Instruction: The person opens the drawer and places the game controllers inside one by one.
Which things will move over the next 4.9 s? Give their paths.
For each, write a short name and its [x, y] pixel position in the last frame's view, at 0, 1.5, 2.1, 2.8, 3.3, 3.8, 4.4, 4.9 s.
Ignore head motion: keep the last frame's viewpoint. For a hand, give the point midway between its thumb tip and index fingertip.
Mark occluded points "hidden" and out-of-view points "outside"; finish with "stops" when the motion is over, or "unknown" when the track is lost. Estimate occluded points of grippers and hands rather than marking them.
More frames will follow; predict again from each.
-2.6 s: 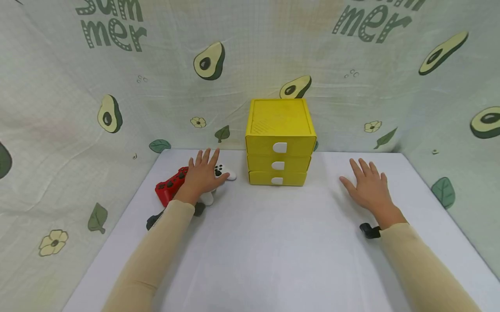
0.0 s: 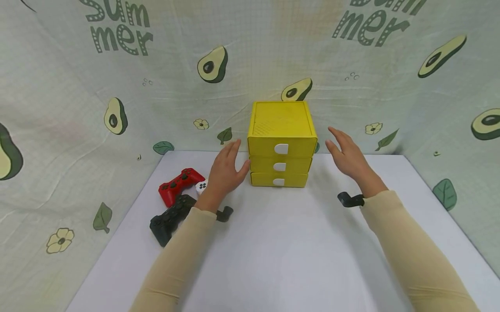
left hand: [245, 150] [263, 150] [271, 149] [278, 150] stops

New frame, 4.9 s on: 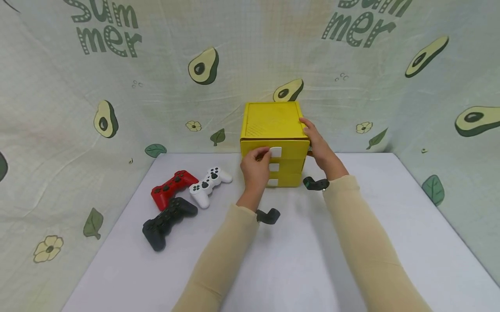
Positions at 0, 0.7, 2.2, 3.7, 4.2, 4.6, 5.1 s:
yellow drawer with white tab: [275, 150] [275, 157] [275, 168] stops
left hand: [272, 149] [272, 159] [272, 178] [221, 186] [203, 195] [193, 198] [176, 205]

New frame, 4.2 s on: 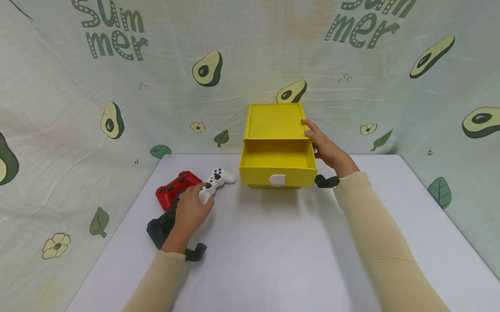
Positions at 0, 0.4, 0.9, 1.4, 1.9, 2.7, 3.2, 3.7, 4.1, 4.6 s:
black game controller: [166, 221] [166, 221] [166, 221] [173, 216] [173, 216] [176, 211] [179, 204] [183, 187] [185, 175] [195, 159]
left hand: [206, 195] [197, 198] [180, 205] [176, 216] [172, 222] [175, 217] [177, 209] [179, 188] [183, 177] [190, 159]

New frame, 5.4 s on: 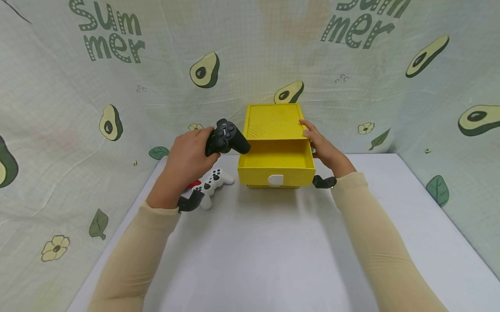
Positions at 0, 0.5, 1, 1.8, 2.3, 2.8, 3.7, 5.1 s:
black game controller: [215, 142] [232, 137] [250, 133] [272, 136] [279, 143] [278, 153] [277, 158] [274, 159]
left hand: [214, 142] [232, 138] [251, 132] [273, 136] [280, 144] [283, 157] [285, 160] [280, 151]

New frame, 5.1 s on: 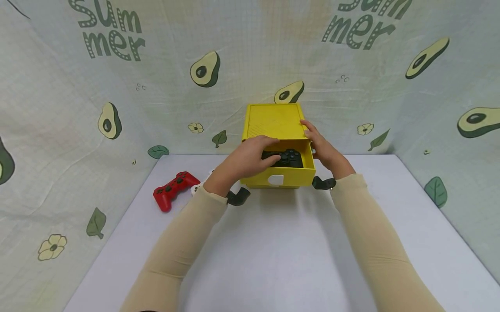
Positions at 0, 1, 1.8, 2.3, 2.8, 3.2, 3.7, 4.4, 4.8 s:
left hand: [281, 151] [281, 165] [278, 177] [277, 179] [279, 179] [278, 180] [277, 178] [278, 171] [278, 166]

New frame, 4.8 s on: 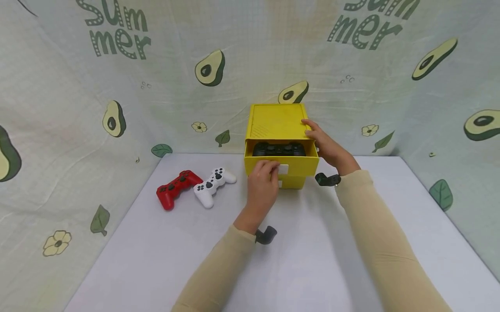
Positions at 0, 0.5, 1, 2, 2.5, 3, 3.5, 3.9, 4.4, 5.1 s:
yellow drawer with white tab: [281, 162] [281, 159] [281, 156] [279, 149] stops
left hand: [282, 166] [281, 162] [280, 156] [278, 148] [277, 147] [275, 149] [273, 155] [274, 160] [275, 165] [277, 167]

